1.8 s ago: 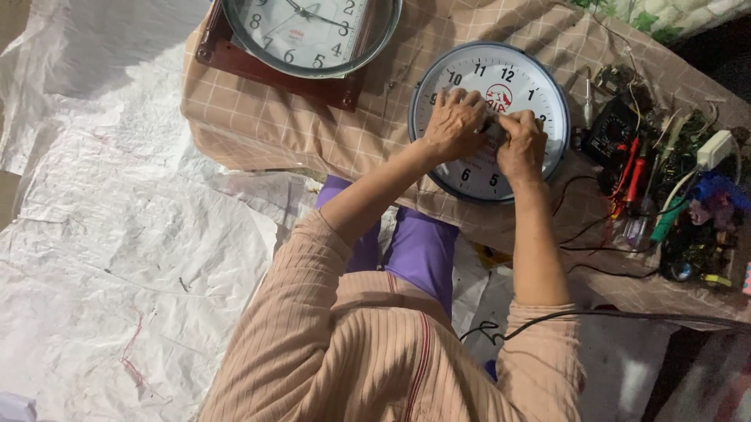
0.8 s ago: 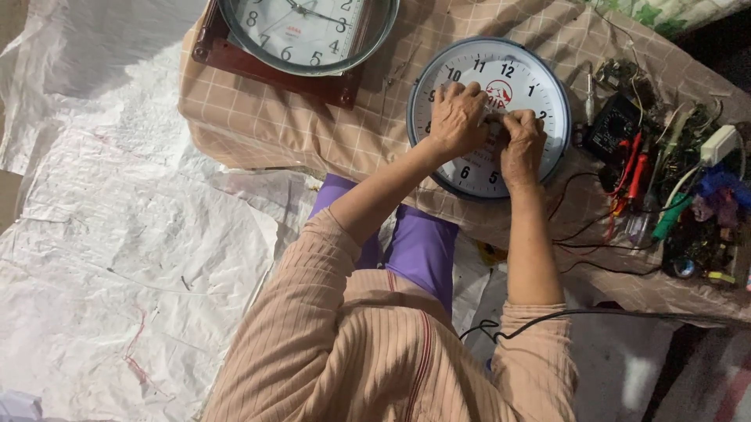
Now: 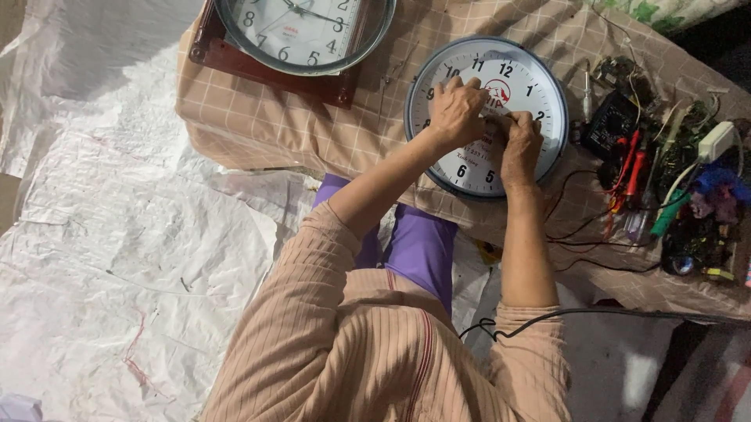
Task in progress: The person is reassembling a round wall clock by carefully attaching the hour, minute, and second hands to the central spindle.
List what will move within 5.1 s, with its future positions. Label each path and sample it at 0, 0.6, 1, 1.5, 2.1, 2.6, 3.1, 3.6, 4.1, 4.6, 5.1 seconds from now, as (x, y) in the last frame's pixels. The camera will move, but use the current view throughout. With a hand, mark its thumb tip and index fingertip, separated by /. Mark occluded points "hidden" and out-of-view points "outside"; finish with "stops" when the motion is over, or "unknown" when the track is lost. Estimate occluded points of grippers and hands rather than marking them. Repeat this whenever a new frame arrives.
left hand: (484, 122)/(479, 107) (480, 113)/(479, 106) (492, 108)/(482, 99) (486, 98)/(482, 97) (492, 88)/(485, 96) (478, 156)/(477, 134) (485, 165)/(473, 131) (486, 159)/(477, 127) stops
right hand: (505, 121)/(503, 120) (489, 127)/(485, 120) (497, 135)/(485, 121) (496, 135)/(482, 123) (494, 134)/(483, 118) (491, 137)/(496, 111) (489, 139)/(488, 119) stops

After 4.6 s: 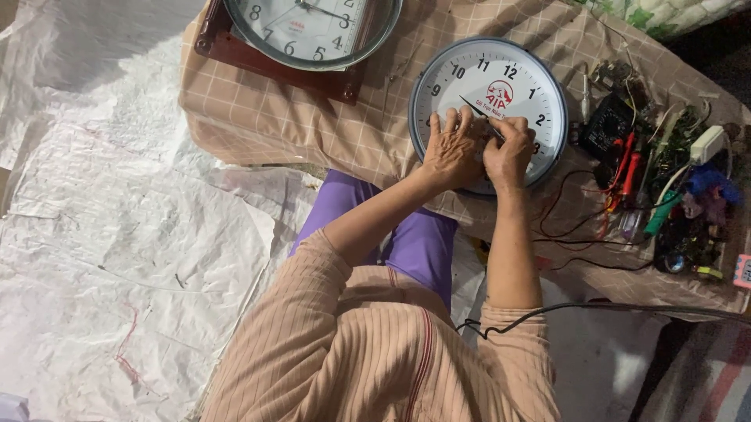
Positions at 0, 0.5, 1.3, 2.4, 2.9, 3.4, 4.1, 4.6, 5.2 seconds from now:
long black minute hand: hidden hidden hidden hidden hidden hidden hidden (466, 129) (503, 129)
left hand: (481, 152)/(479, 122) (485, 153)/(481, 124) (480, 152)/(472, 127) (461, 164)/(445, 132) (450, 190)/(446, 153) (392, 128)/(389, 108) (374, 110)/(375, 109) (449, 149)/(452, 148) (457, 140)/(462, 130)
right hand: (492, 141)/(488, 121) (491, 140)/(489, 121) (490, 145)/(491, 120) (504, 161)/(508, 145) (510, 163)/(509, 156) (513, 175)/(509, 169) (513, 175)/(507, 170) (482, 151)/(479, 143) (513, 140)/(511, 127)

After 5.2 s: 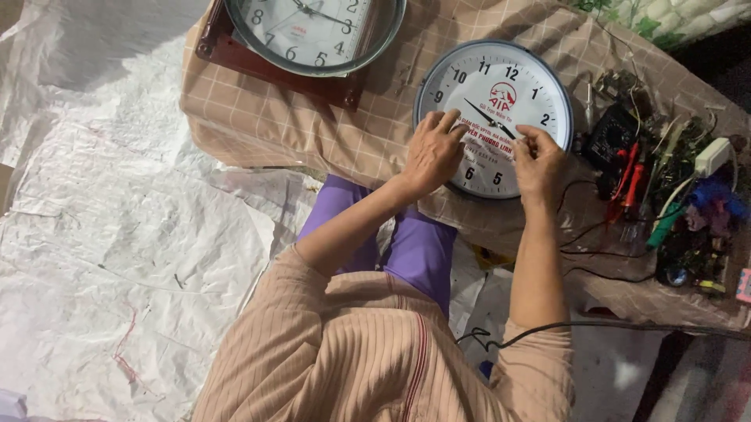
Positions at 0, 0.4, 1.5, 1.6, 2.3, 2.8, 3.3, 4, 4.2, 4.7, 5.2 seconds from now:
left hand: (460, 143)/(465, 132) (462, 153)/(467, 141) (472, 150)/(485, 127) (473, 149)/(488, 123) (475, 150)/(485, 122) (478, 157)/(476, 129) (475, 161)/(463, 141) (474, 163)/(463, 136) (475, 161)/(477, 131) (485, 151)/(492, 119) (484, 144)/(491, 115)
right hand: (516, 143)/(515, 131) (513, 137)/(507, 126) (511, 137)/(507, 128) (512, 136)/(506, 127) (502, 131)/(497, 122) (506, 128)/(502, 123) (501, 130)/(498, 125) (498, 132)/(499, 125) (496, 132)/(497, 126) (502, 131)/(501, 121) (503, 134)/(501, 121)

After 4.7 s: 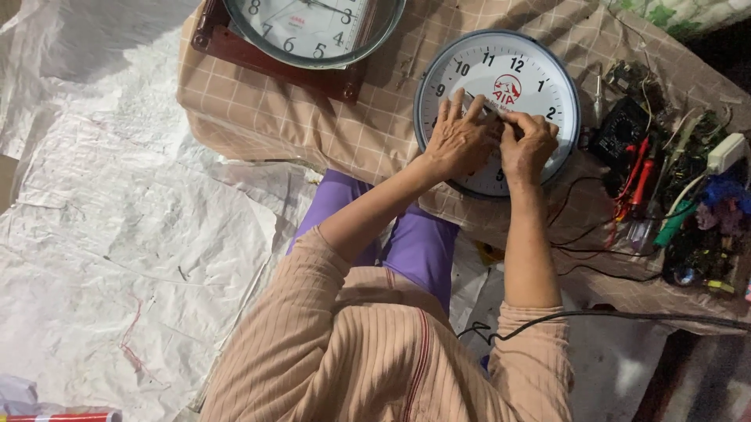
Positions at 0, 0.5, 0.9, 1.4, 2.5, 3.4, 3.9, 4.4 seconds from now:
left hand: (488, 148)/(496, 115) (487, 141)/(495, 111) (482, 142)/(487, 114) (484, 138)/(496, 108) (481, 129)/(490, 112) (499, 109)/(495, 109) (509, 110)/(501, 106) (529, 119)/(507, 106)
right hand: (506, 128)/(505, 117) (507, 131)/(504, 118) (501, 140)/(502, 129) (504, 135)/(504, 124) (513, 143)/(506, 133) (500, 147)/(493, 132) (498, 147)/(493, 131) (499, 143)/(507, 128)

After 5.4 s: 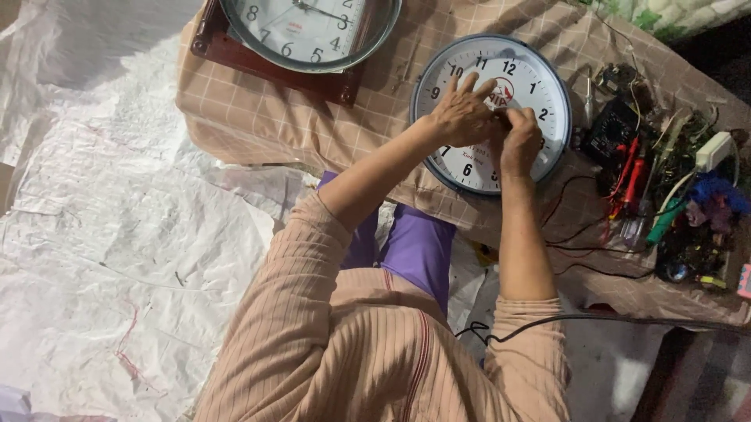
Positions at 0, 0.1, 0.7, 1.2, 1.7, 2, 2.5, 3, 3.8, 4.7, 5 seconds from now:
long black minute hand: (498, 113) (497, 112) (492, 113) (491, 114) (464, 107) (468, 109) (476, 108) (479, 109) (483, 111) (484, 112) (490, 112)
left hand: (499, 126)/(487, 126) (490, 124)/(482, 122) (476, 139)/(485, 114) (477, 141)/(484, 114) (442, 90)/(433, 105) (450, 88)/(443, 97) (464, 89)/(457, 91) (475, 94)/(464, 96) (477, 97)/(473, 102) (488, 100)/(489, 94) (496, 98)/(495, 94)
right hand: (518, 110)/(507, 122) (502, 114)/(498, 112) (489, 119)/(495, 118) (493, 119)/(497, 116) (492, 124)/(493, 122) (497, 128)/(495, 122) (494, 124)/(496, 122) (495, 124)/(497, 123) (497, 124)/(500, 126) (500, 132)/(503, 125) (498, 131)/(504, 125)

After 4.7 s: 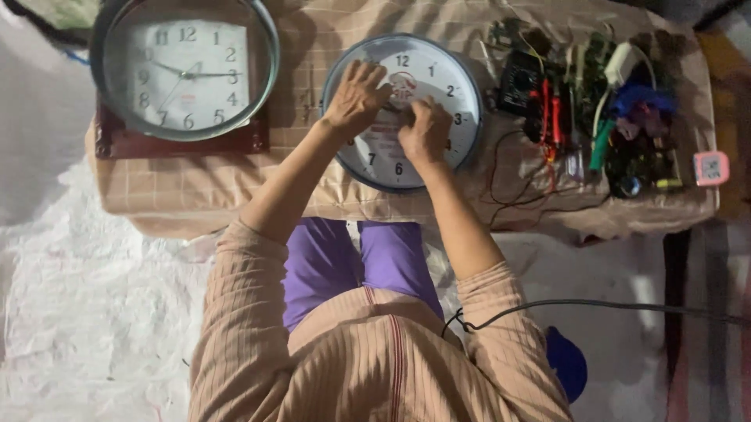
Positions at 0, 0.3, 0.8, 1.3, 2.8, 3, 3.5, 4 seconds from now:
long black minute hand: (388, 108) (393, 106) (391, 96) (389, 86) (403, 84) (414, 86) (426, 91) (426, 91)
left hand: (386, 96)/(386, 90) (391, 92)/(389, 89) (387, 114)/(394, 106) (389, 116)/(392, 100) (399, 134)/(404, 120) (397, 134)/(404, 117) (393, 129)/(401, 123) (399, 125)/(397, 124)
right hand: (412, 119)/(411, 113) (410, 119)/(412, 113) (414, 115)/(416, 123) (417, 129)/(412, 115) (428, 112)/(403, 103) (430, 111)/(406, 103) (423, 114)/(408, 103) (422, 117)/(407, 105)

